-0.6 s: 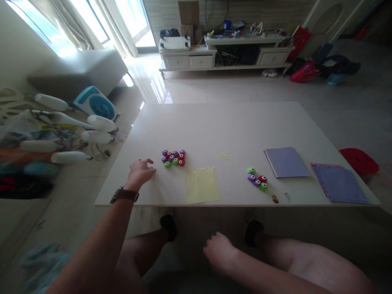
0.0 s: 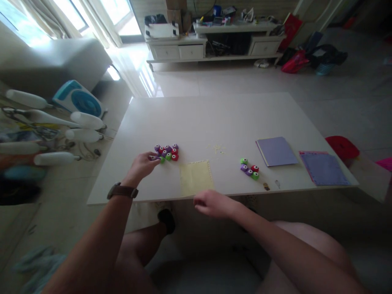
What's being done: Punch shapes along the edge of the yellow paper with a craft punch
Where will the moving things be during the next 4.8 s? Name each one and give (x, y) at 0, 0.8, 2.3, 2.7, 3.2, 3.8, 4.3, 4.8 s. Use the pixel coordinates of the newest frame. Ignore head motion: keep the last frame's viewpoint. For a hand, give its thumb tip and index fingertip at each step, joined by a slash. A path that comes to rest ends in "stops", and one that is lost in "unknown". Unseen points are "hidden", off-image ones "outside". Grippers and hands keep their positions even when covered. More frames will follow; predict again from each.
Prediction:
purple craft punch: (153, 158) (214, 163) (214, 155) (213, 154) (213, 157) (212, 156) (212, 155) (221, 178)
left hand: (161, 162)/(159, 159) (214, 160)/(208, 162) (215, 160)/(210, 156) (215, 158)/(210, 155) (215, 161)/(209, 159) (215, 160)/(209, 158) (215, 160)/(209, 159) (204, 195)/(205, 184)
right hand: (199, 207)/(198, 210) (209, 166)/(210, 162) (211, 157)/(214, 152) (211, 156)/(214, 151) (210, 159)/(213, 155) (211, 159)/(213, 153) (212, 158)/(213, 154) (218, 178)/(218, 180)

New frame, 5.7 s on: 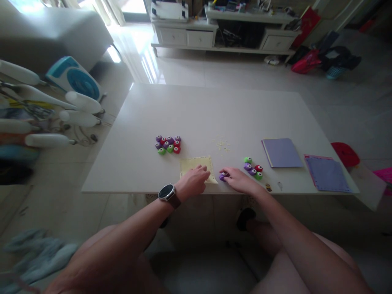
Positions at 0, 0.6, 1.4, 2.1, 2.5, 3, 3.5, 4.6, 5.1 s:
left hand: (200, 182)/(206, 183) (201, 183)/(205, 185) (200, 183)/(205, 186) (205, 187)/(207, 182) (202, 186)/(206, 181) (202, 184)/(208, 180) (206, 186)/(210, 179) (216, 179)/(215, 176) (216, 179)/(214, 176)
right hand: (225, 178)/(219, 175) (224, 179)/(217, 178) (222, 179)/(215, 178) (220, 181)/(215, 181) (215, 178)/(218, 178) stops

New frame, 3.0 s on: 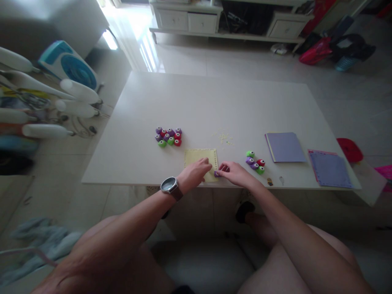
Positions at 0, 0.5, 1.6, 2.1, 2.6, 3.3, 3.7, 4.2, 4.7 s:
purple craft punch: (217, 173) (217, 173) (218, 173) (218, 173) (217, 173) (226, 172) (228, 167) (232, 172) (229, 173)
left hand: (204, 178)/(209, 174) (207, 179)/(211, 172) (217, 172)/(216, 170) (217, 172)/(216, 169) (201, 175)/(206, 157) stops
right hand: (216, 172)/(218, 173) (216, 173)/(218, 174) (215, 174)/(218, 171) (214, 174)/(217, 171) (216, 173)/(219, 171) (224, 175)/(224, 169) (226, 170)/(224, 169) (233, 173)/(229, 172) (231, 176)/(225, 175)

